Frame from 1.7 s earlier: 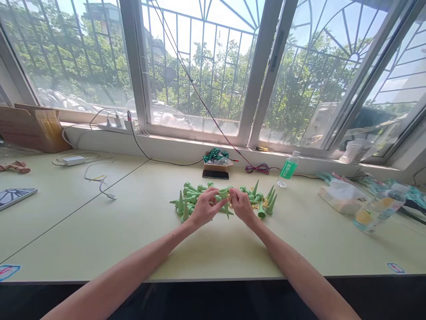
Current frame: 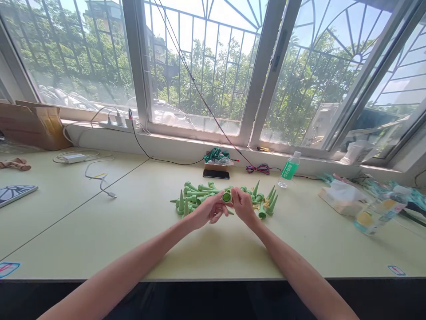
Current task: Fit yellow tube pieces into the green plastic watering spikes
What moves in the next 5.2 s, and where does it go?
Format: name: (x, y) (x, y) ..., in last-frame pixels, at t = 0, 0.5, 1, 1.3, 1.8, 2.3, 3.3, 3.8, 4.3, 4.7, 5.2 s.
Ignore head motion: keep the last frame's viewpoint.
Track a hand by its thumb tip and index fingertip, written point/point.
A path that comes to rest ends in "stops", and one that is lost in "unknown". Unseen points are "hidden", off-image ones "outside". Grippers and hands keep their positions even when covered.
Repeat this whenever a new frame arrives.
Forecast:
left hand: (225, 190)/(230, 208) (229, 199)/(230, 205) (230, 204)/(227, 204) (229, 203)/(226, 203) (228, 204)/(226, 203) (227, 205)/(228, 200) (226, 201)/(227, 194) (229, 194)/(226, 201) (223, 192)/(220, 196) (223, 191)/(220, 198) (225, 198)/(225, 192)

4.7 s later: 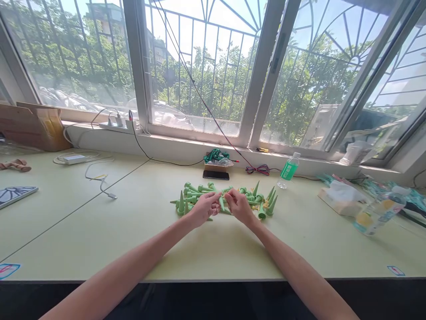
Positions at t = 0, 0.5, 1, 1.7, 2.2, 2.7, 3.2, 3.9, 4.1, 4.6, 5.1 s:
green plastic watering spike: (222, 203) (222, 204) (223, 191) (221, 194) (222, 195) (222, 193) (223, 194) (223, 196) (223, 198) (227, 205) (225, 204)
left hand: (223, 192)/(220, 199) (225, 199)/(225, 193) (225, 195)/(220, 190) (218, 186)/(224, 210) (219, 189)/(227, 207) (227, 200)/(226, 204) (227, 204)/(225, 201) (221, 189)/(223, 212) (222, 190)/(225, 213) (226, 196)/(224, 207) (227, 200)/(222, 202)

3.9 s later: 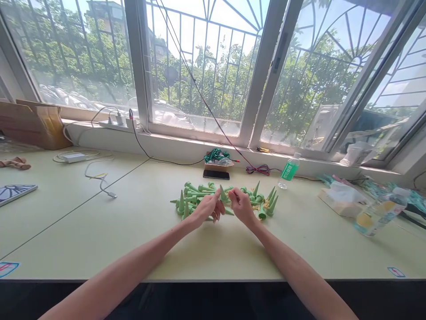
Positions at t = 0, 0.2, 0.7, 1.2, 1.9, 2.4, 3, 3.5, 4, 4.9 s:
green plastic watering spike: (223, 196) (224, 198) (227, 204) (225, 203) (225, 192) (222, 196) (222, 193) (224, 195) (226, 192) (228, 201)
left hand: (221, 189)/(223, 212) (222, 190)/(225, 213) (226, 196)/(224, 207) (227, 200)/(222, 202) (223, 191)/(223, 195) (219, 186)/(226, 209) (229, 201)/(224, 205) (228, 202)/(225, 198) (221, 189)/(221, 195) (227, 196)/(225, 209)

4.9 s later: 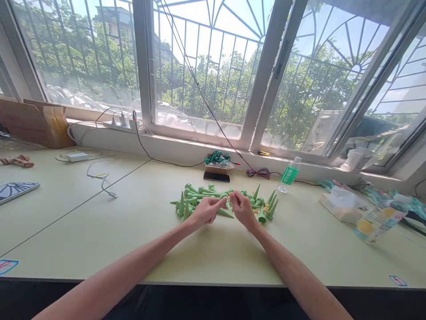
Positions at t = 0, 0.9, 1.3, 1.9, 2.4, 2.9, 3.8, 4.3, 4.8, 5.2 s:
green plastic watering spike: (228, 204) (224, 194) (222, 198) (222, 193) (223, 194) (224, 196) (229, 207) (225, 197) stops
left hand: (227, 198)/(225, 212) (226, 202)/(223, 196) (220, 190)/(224, 213) (227, 200)/(224, 204) (225, 201)/(226, 200) (222, 191)/(222, 214) (230, 201)/(223, 207) (229, 204)/(224, 200) (229, 202)/(224, 199) (219, 188)/(225, 211)

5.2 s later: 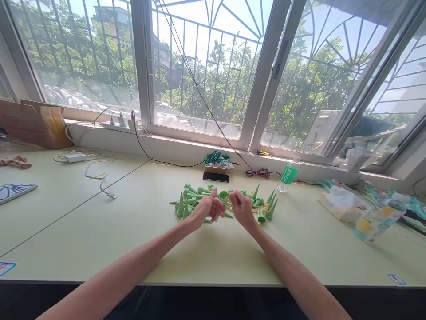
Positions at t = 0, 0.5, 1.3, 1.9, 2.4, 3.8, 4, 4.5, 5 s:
green plastic watering spike: (224, 196) (224, 201) (222, 195) (223, 195) (223, 196) (225, 196) (225, 195) (226, 205) (224, 207)
left hand: (219, 188)/(225, 211) (221, 191)/(229, 213) (230, 205)/(225, 208) (229, 207)/(221, 208) (228, 207)/(222, 207) (225, 200)/(223, 195) (222, 192)/(221, 204) (225, 196)/(223, 212) (226, 202)/(220, 204)

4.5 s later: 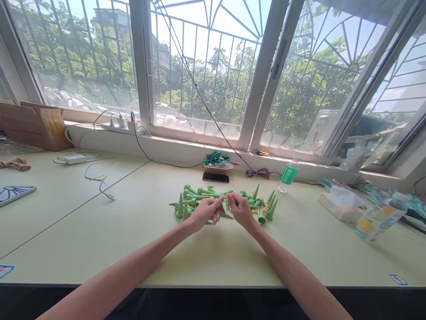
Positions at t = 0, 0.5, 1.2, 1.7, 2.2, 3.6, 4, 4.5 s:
green plastic watering spike: (226, 205) (224, 207) (226, 199) (221, 199) (222, 195) (221, 198) stops
left hand: (225, 197)/(223, 213) (226, 203)/(220, 205) (225, 203)/(226, 198) (224, 198)/(222, 199) (227, 201)/(224, 193) (226, 202)/(225, 203) (227, 204)/(227, 206) (228, 200)/(225, 206)
right hand: (228, 196)/(234, 207) (228, 194)/(231, 206) (226, 195)/(232, 205) (227, 194)/(229, 206) (227, 194)/(228, 205) (224, 199)/(227, 209) stops

